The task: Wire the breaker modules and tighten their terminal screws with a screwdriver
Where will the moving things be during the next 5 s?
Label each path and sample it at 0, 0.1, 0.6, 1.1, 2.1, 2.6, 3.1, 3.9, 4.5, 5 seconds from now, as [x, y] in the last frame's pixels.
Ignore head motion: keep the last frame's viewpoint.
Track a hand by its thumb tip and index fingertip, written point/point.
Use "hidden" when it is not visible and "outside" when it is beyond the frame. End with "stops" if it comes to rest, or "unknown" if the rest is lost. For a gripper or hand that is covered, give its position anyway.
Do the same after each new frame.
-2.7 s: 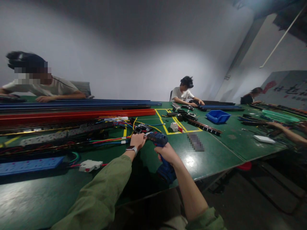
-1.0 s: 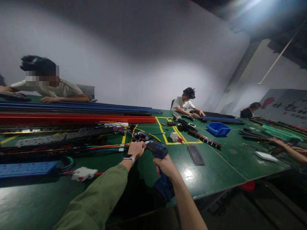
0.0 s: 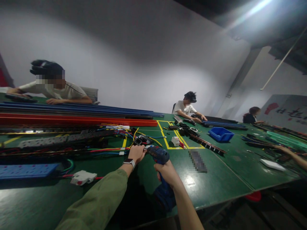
blue cordless drill driver: [163, 173] [163, 174] [163, 173] [163, 173] [170, 155] stops
white circuit breaker module: [145, 149] [145, 149] [145, 149] [145, 149] [148, 148] [148, 146] [142, 141] [141, 141] stops
short red wire: hidden hidden hidden hidden hidden hidden hidden hidden [188, 148] [182, 157]
left hand: [145, 150]/[144, 149] [146, 150]/[144, 149] [146, 150]/[144, 149] [146, 150]/[144, 149] [147, 150]/[145, 149] [146, 149]/[145, 148] [142, 144]/[142, 142] [140, 144]/[141, 143] [139, 144]/[140, 144] [137, 143]/[140, 141]
right hand: [156, 166]/[156, 164] [156, 166]/[156, 164] [156, 166]/[155, 164] [156, 166]/[155, 163] [166, 152]/[165, 151] [181, 157]/[183, 149] [179, 150]/[181, 146] [180, 147]/[181, 147] [189, 149]/[186, 148] [178, 159]/[179, 151]

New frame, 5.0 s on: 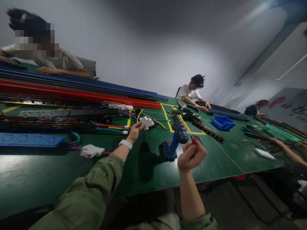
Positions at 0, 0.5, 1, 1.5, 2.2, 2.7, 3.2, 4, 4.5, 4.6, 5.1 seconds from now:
blue cordless drill driver: [176, 138] [176, 138] [176, 138] [176, 138] [176, 138] [176, 138] [176, 138] [177, 137] [177, 138] [177, 139] [175, 156]
white circuit breaker module: [147, 123] [148, 123] [150, 127] [149, 128] [148, 129] [148, 130] [150, 128] [150, 131] stops
short red wire: [194, 142] [157, 123] [158, 127] [157, 129] [156, 130] [156, 131] [159, 128] [161, 133] stops
right hand: [189, 143]/[191, 136] [159, 124]/[156, 123] [160, 126]/[157, 127] [160, 128]/[156, 129] [156, 129]/[155, 130] [156, 131]/[155, 132] [159, 132]/[161, 124] [171, 135]/[172, 130] [171, 135]/[171, 133] [171, 136]/[172, 136] [168, 147]/[169, 147]

